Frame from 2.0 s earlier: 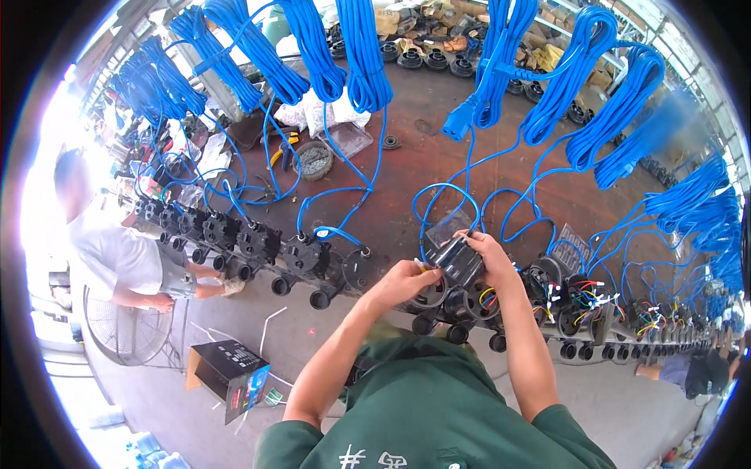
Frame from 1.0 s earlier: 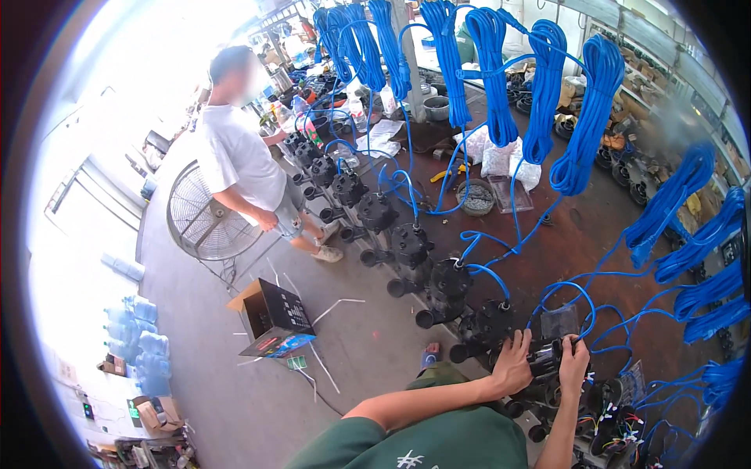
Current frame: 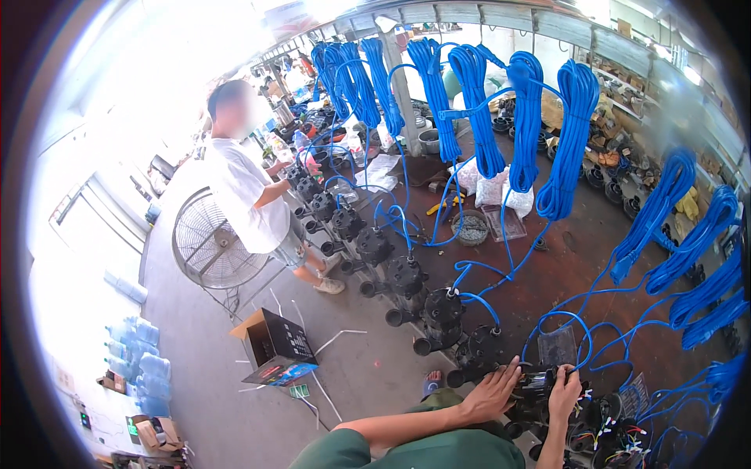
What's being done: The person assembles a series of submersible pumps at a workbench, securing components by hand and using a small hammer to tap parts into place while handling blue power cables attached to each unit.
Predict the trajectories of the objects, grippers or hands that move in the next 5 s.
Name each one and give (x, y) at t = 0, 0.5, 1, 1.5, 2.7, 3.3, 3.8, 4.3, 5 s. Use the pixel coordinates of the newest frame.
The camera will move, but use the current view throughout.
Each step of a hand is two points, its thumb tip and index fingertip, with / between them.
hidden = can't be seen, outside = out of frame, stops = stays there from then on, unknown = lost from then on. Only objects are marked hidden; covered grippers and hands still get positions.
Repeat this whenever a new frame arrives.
black pump top cap with blue cable: (536, 383) (536, 384) (531, 381) (530, 385) (521, 381) (514, 380) (517, 381) (517, 380) (506, 386)
left hand: (512, 401)/(517, 367) (508, 405)/(518, 372) (510, 402)/(515, 371) (504, 400)/(512, 368) (504, 401)/(505, 367) (505, 401)/(504, 364) (512, 401)/(513, 362) (507, 402)/(509, 363) (492, 427)/(490, 423)
right hand: (564, 368)/(563, 370) (563, 367)/(561, 370) (557, 369)/(556, 367) (555, 372)/(555, 371) (541, 367)/(545, 365) (531, 367)/(535, 364) (535, 365)/(537, 363) (529, 363)/(532, 358) (521, 368)/(525, 364)

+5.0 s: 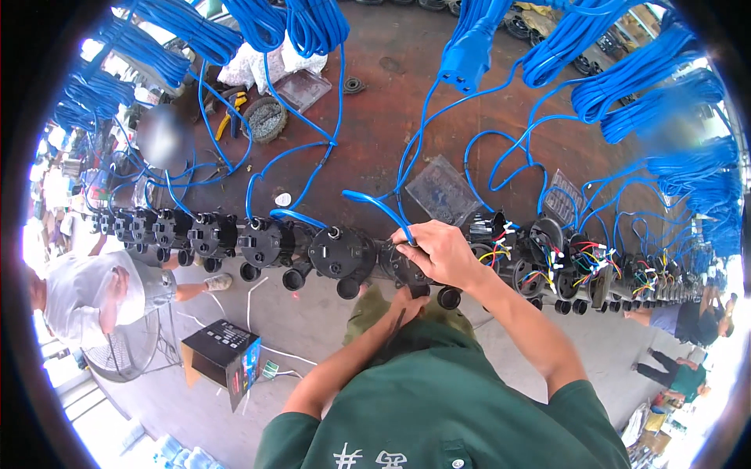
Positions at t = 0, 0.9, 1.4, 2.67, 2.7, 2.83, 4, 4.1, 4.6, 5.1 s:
black pump top cap with blue cable: (407, 260) (406, 260) (413, 262) (410, 265) (410, 265) (412, 266) (424, 257) (424, 255) (420, 258) (417, 258)
small steel hammer with dark handle: (601, 285) (601, 285) (601, 285) (608, 285) (613, 285) (634, 302) (426, 261) (436, 258) (475, 253) (444, 258)
left hand: (429, 299)/(424, 294) (399, 297)/(390, 300) (396, 301)/(379, 257) (414, 297)/(390, 227) (415, 298)/(391, 227) (422, 299)/(394, 227) (437, 278)/(414, 226) stops
right hand: (402, 249)/(403, 241) (403, 245)/(409, 236) (428, 252)/(422, 224) (619, 303)/(626, 296) (621, 305)/(629, 299) (623, 323)/(635, 319) (434, 290)/(444, 284) (452, 290)/(457, 283) (478, 295)/(485, 280) (452, 299)/(462, 291)

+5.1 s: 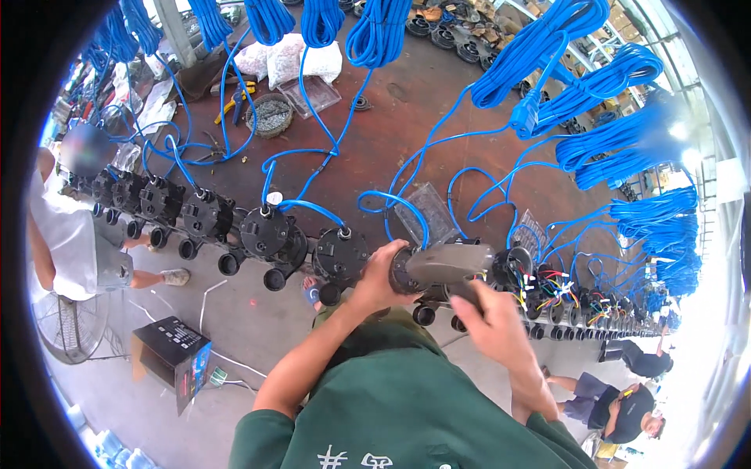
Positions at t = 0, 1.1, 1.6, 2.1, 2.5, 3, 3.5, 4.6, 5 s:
black pump top cap with blue cable: (406, 271) (427, 260) (444, 255) (421, 267) (424, 265) (431, 259) (431, 258) (414, 268) (415, 269)
small steel hammer with dark handle: (449, 265) (503, 283) (483, 290) (455, 312) (476, 303) (492, 304) (464, 301) (451, 323) (540, 359)
left hand: (416, 292)/(404, 241) (417, 296)/(405, 244) (387, 320)/(369, 281) (389, 314)/(386, 291) (392, 314)/(390, 297) (398, 313)/(395, 299) (397, 313)/(397, 296) (388, 316)/(384, 299) (379, 322)/(369, 328)
right hand: (453, 301)/(458, 297) (468, 302)/(478, 287) (467, 317)/(469, 324) (443, 338)/(447, 348) (457, 320)/(455, 339) (477, 322)/(471, 339) (454, 329)/(457, 339) (434, 346)/(436, 356) (522, 364)/(526, 370)

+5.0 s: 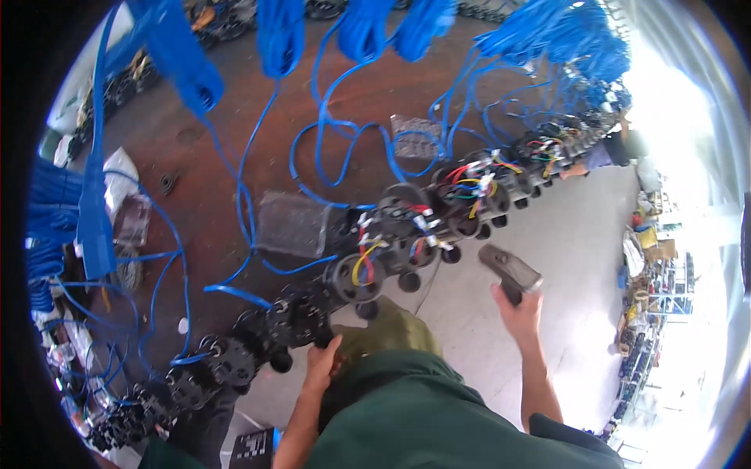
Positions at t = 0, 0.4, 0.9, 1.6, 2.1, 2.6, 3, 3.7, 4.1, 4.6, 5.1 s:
black pump top cap with blue cable: (349, 229) (349, 229) (313, 216) (374, 233) (371, 229) (364, 251) (360, 255) (357, 271) (357, 273) (349, 283) (354, 284)
small steel hammer with dark handle: (510, 270) (493, 204) (501, 201) stops
left hand: (339, 340)/(337, 349) (348, 255)/(343, 251) (294, 227)/(292, 224) (344, 252)/(359, 213) (379, 258)/(365, 266) (350, 281)/(343, 271) (365, 283)/(334, 266) (380, 296)/(326, 284) (376, 277)/(328, 264) (370, 288)/(335, 272) (358, 309)/(332, 292)
right hand: (494, 290)/(503, 290) (516, 207)/(515, 195) (440, 284)/(429, 269) (340, 192)/(342, 222) (361, 197)/(349, 202) (340, 205)/(341, 219) (340, 210)/(344, 222) (336, 243)/(339, 247) (333, 255)/(335, 255) (330, 271)/(330, 265) (345, 280)/(330, 268)

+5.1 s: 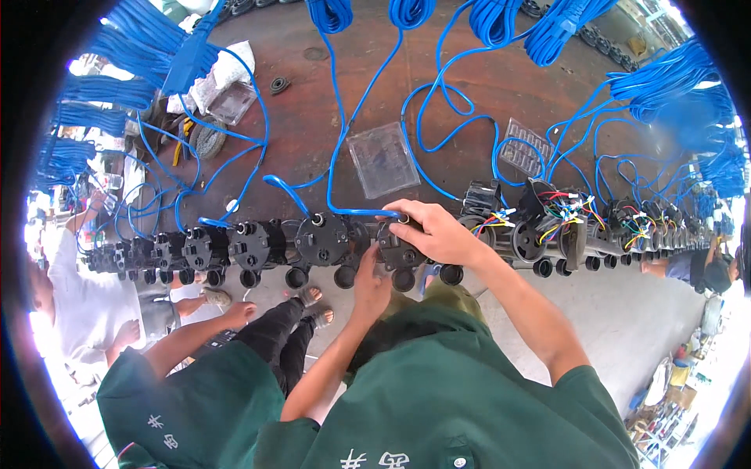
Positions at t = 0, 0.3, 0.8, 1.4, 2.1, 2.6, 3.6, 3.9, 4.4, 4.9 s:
small steel hammer with dark handle: (574, 244) (574, 244) (574, 244) (580, 246) (454, 250) (476, 235) (474, 213) (466, 214) (434, 214) (452, 226)
left hand: (394, 271)/(380, 244) (366, 251)/(373, 218) (418, 267)/(399, 214) (417, 262)/(401, 220) (419, 257)/(405, 217) (421, 252)/(406, 214) (435, 257)/(401, 211) (434, 254)/(401, 209) (435, 257)/(401, 205) (432, 260)/(398, 210)
right hand: (393, 231)/(385, 215) (398, 235)/(391, 219) (536, 200)/(517, 175) (603, 273)/(610, 262) (464, 281)/(474, 273) (476, 278)/(490, 271) (480, 268)/(483, 269) (480, 256)/(488, 256) (455, 257)/(463, 260) (459, 276)/(464, 262)

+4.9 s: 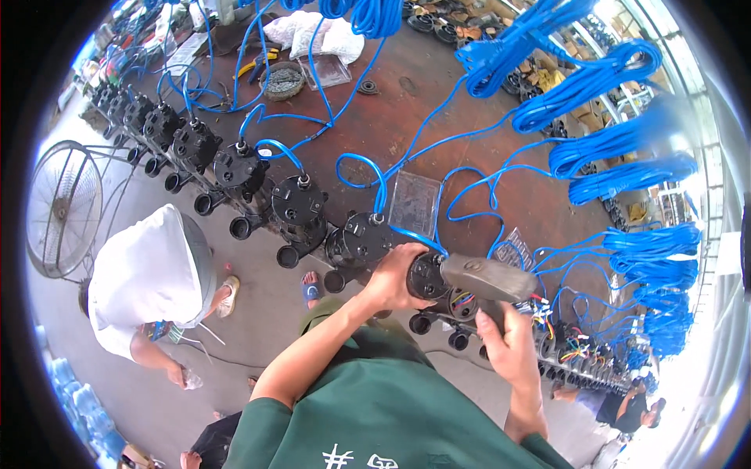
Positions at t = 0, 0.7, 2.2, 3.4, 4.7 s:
black pump top cap with blue cable: (428, 276) (395, 277) (428, 272) stops
black pump top cap with blue cable: (481, 274) (481, 274) (485, 274) (494, 284) (479, 289)
small steel hammer with dark handle: (488, 278) (491, 307) (534, 348) hidden hidden
left hand: (429, 302)/(425, 250) (378, 315)/(364, 283) (491, 269)/(485, 258) (481, 291)/(509, 265) (461, 304)/(448, 263)
right hand: (476, 315)/(477, 309) (473, 334)/(470, 343) (545, 367)/(552, 361) (505, 263)/(493, 262) (499, 259)/(490, 262)

